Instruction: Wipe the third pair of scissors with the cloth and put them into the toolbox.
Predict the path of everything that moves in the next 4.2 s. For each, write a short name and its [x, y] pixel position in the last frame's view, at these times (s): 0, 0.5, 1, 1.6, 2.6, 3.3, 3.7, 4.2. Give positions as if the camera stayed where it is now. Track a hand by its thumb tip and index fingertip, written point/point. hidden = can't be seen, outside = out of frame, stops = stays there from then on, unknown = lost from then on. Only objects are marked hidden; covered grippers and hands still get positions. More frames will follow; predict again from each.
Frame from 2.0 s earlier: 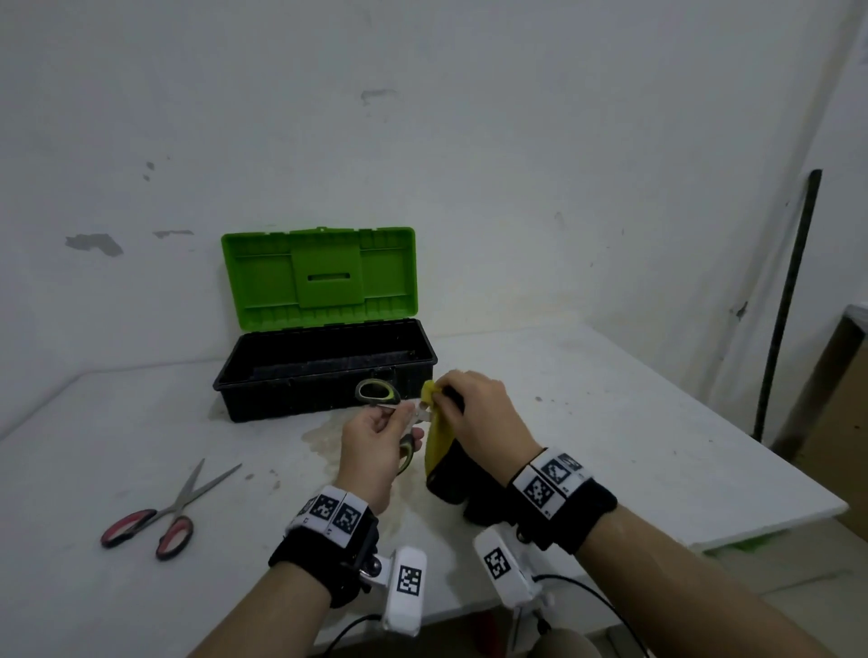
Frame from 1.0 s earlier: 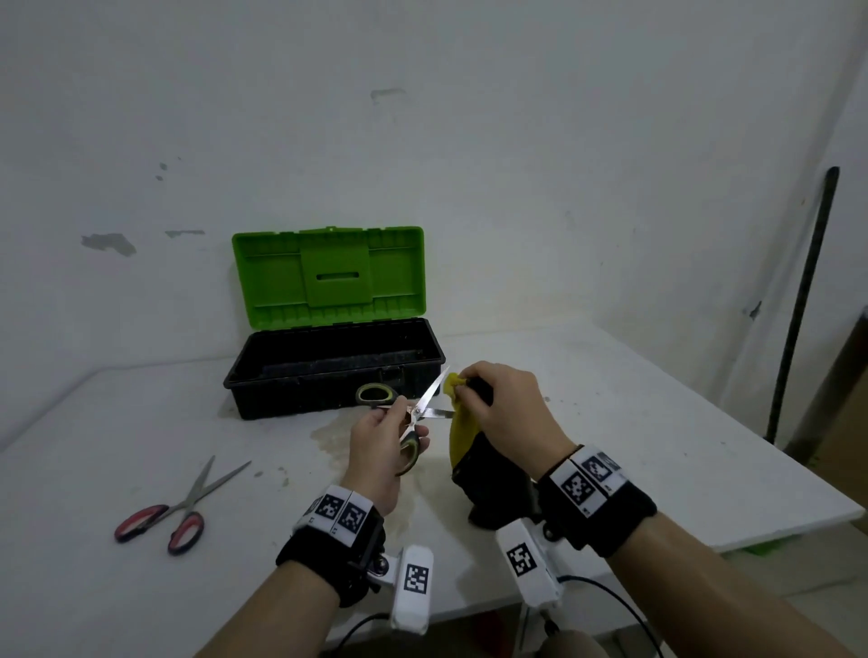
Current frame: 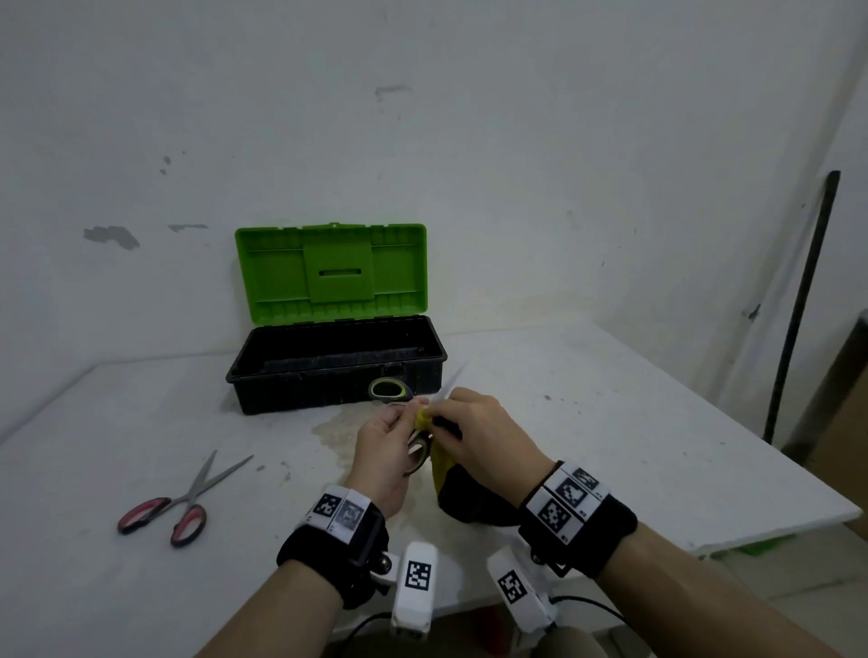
green-and-black-handled scissors: [426, 411] [426, 421] [428, 428] [423, 419] [427, 424] [414, 419] [420, 431] [435, 428]
yellow and black cloth: [464, 479] [468, 479] [469, 485] [467, 479] [472, 478] [491, 467] [498, 468] [487, 479]
left hand: [417, 401]/[431, 404] [403, 395]/[421, 412] [391, 397]/[427, 413] [380, 394]/[420, 405] [389, 401]/[420, 410] [412, 407]/[411, 411] [421, 429]/[412, 419] [439, 438]/[431, 438]
right hand: [428, 424]/[421, 419] [436, 428]/[429, 424] [424, 430]/[417, 427] [429, 420]/[426, 419] [432, 420]/[429, 420] [470, 400]/[467, 394] [480, 414]/[477, 402] [448, 424]/[440, 417]

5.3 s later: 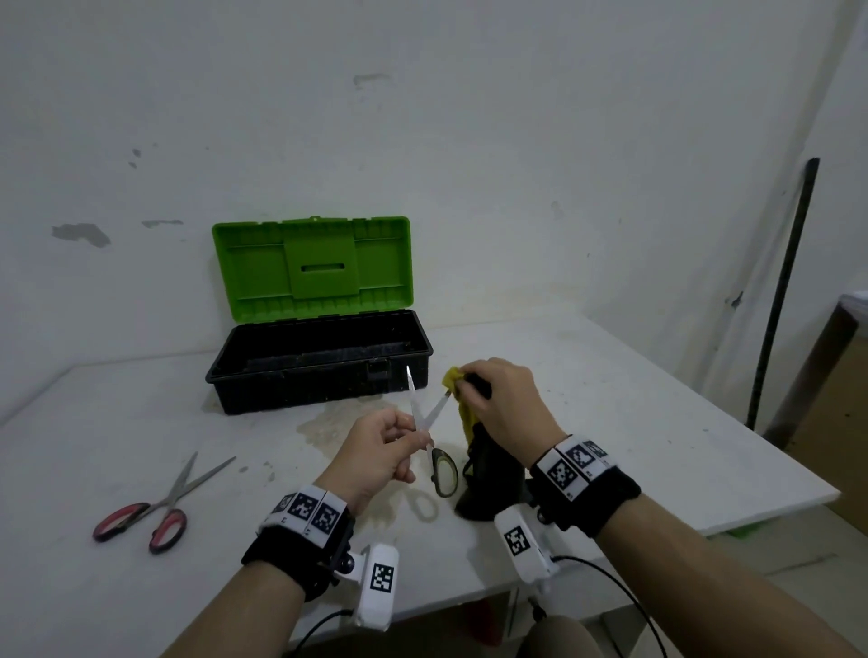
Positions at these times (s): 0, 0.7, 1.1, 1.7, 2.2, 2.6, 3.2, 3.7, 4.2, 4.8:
green-and-black-handled scissors: [423, 430] [424, 429] [421, 436] [431, 429] [428, 422] [410, 415] [412, 415] [414, 412] [408, 416] [417, 415]
yellow and black cloth: [486, 454] [479, 467] [479, 462] [474, 468] [466, 469] [466, 463] [465, 458] [469, 452] [487, 447] [478, 464]
left hand: [425, 436]/[416, 436] [427, 434]/[419, 434] [424, 444]/[422, 435] [418, 433]/[409, 411] [416, 423]/[405, 407] [401, 407]/[408, 399] [403, 405]/[412, 420] [405, 401]/[412, 419] [398, 403]/[406, 421] [408, 405]/[417, 417]
right hand: [459, 383]/[455, 380] [447, 405]/[442, 404] [448, 397]/[444, 394] [445, 402]/[442, 405] [433, 411]/[431, 409] [438, 402]/[432, 394] [439, 394]/[431, 390] [450, 376]/[445, 375] [459, 370]/[454, 371] [442, 399]/[433, 401]

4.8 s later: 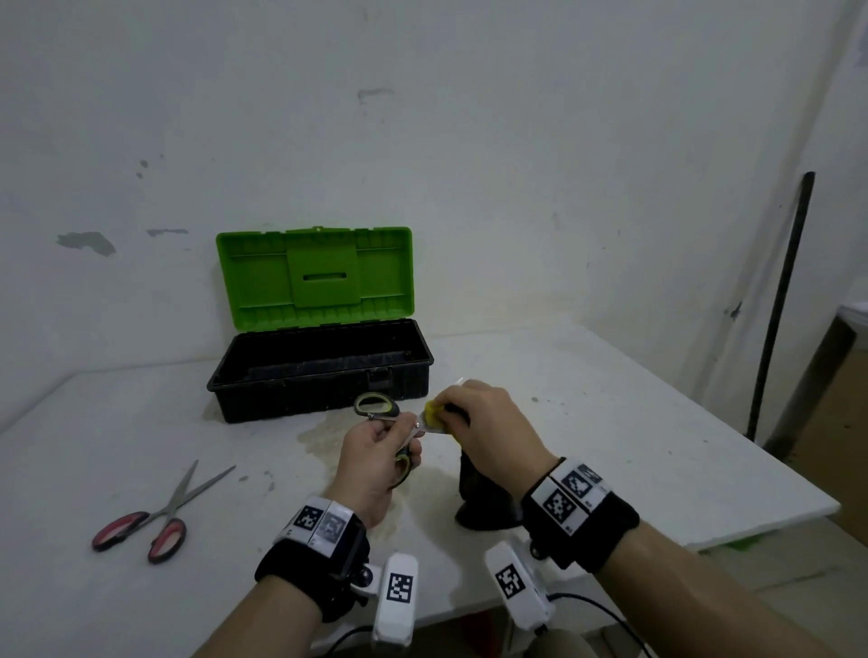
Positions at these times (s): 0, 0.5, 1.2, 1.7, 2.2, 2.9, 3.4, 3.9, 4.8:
yellow and black cloth: [479, 475] [470, 476] [481, 469] [450, 486] [452, 495] [454, 493] [463, 486] [461, 493] [447, 493]
left hand: [409, 415]/[417, 427] [414, 416]/[424, 430] [404, 415]/[413, 429] [379, 399]/[407, 419] [389, 414]/[414, 428] [380, 407]/[410, 424] [378, 403]/[409, 419] [387, 408]/[415, 424] [375, 402]/[407, 416]
right hand: [443, 409]/[434, 411] [442, 402]/[437, 406] [445, 391]/[443, 399] [418, 421]/[417, 426] [412, 433]/[410, 437] [421, 431]/[421, 438] [426, 418]/[426, 423] [420, 436]/[409, 438] [415, 440]/[408, 436]

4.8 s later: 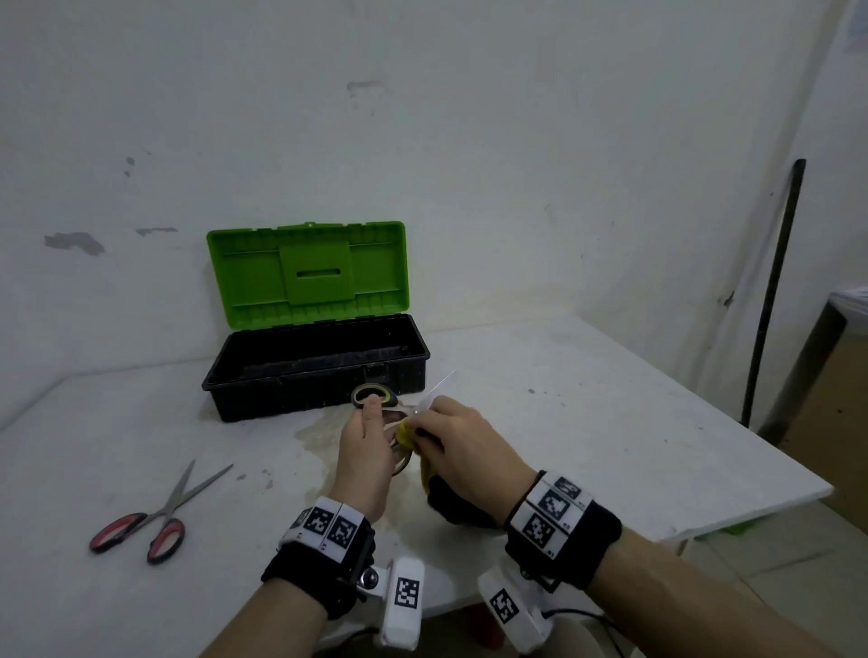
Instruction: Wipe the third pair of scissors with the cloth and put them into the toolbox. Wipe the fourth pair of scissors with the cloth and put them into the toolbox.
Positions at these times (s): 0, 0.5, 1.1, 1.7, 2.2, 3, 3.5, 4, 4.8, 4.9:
green-and-black-handled scissors: [411, 412] [417, 415] [425, 425] [400, 385] [414, 389] [418, 382] [391, 383] [351, 319] hidden hidden
yellow and black cloth: [446, 486] [465, 471] [451, 479] [509, 433] [507, 450] [510, 424] stops
left hand: [372, 397]/[405, 411] [373, 398]/[405, 413] [386, 402]/[413, 418] [358, 372]/[385, 380] [373, 378]/[400, 385] [389, 408]/[399, 404] [377, 403]/[382, 404] [322, 331]/[327, 335] [210, 367]/[227, 366] [212, 369]/[228, 366]
right hand: [413, 434]/[405, 431] [439, 405]/[434, 400] [430, 418]/[427, 418] [503, 350]/[502, 350] [475, 406]/[492, 411] [435, 396]/[440, 414] [401, 386]/[415, 391] [350, 331]/[377, 348] [287, 378]/[303, 371] [287, 393]/[309, 381]

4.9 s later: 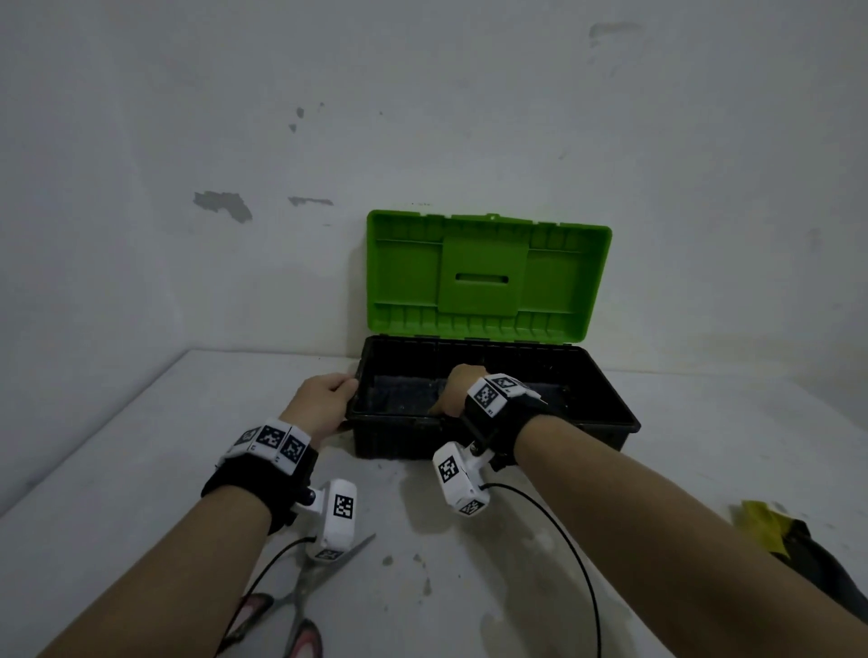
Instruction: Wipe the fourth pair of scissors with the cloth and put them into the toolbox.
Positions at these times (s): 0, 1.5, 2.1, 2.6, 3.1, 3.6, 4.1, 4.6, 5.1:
red-and-black-handled scissors: [300, 590] [297, 571] [495, 529] [682, 538] [648, 554] [658, 561] [650, 561] [661, 561] [679, 571]
yellow and black cloth: [804, 551] [768, 614] [807, 657] [788, 655] outside outside [805, 657] outside outside
left hand: [352, 385]/[369, 385] [265, 568]/[265, 557] [471, 583]/[501, 591] [692, 561]/[693, 587] [653, 563]/[656, 589] [676, 574]/[673, 586] [670, 580]/[674, 595] [675, 576]/[679, 593] [699, 586]/[705, 609]
right hand: [424, 424]/[452, 414] [739, 560]/[728, 541] [793, 558]/[794, 576] [785, 581]/[788, 592] [802, 525]/[790, 547] [704, 581]/[692, 545] [737, 511]/[714, 501] [763, 510]/[738, 502] [751, 542]/[725, 539]

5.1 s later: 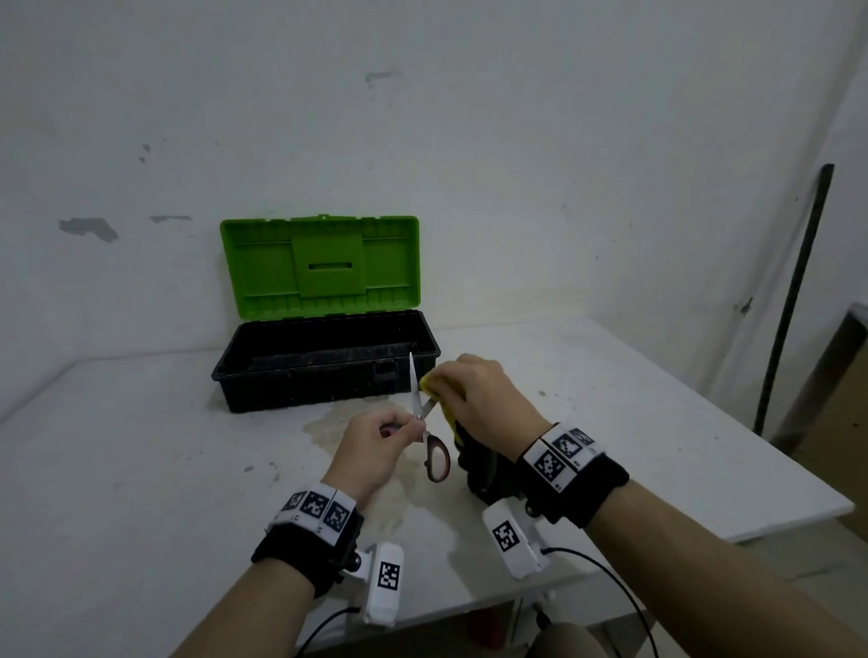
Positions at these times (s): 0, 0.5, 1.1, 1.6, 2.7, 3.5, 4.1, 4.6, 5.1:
yellow and black cloth: [476, 448] [476, 466] [493, 438] [494, 435] [480, 457] [467, 459] [480, 447] [470, 458] [470, 463]
left hand: [420, 419]/[423, 431] [417, 419]/[422, 428] [421, 424]/[424, 434] [420, 421]/[422, 433] [409, 413]/[393, 402] [404, 398]/[406, 400] [407, 408]/[410, 411] stops
right hand: [433, 382]/[429, 387] [426, 410]/[419, 408] [468, 362]/[468, 370] [470, 364]/[464, 366] [441, 387]/[438, 394] [427, 409]/[416, 396] [445, 375]/[436, 375] [433, 390]/[424, 390] [430, 397]/[422, 401]

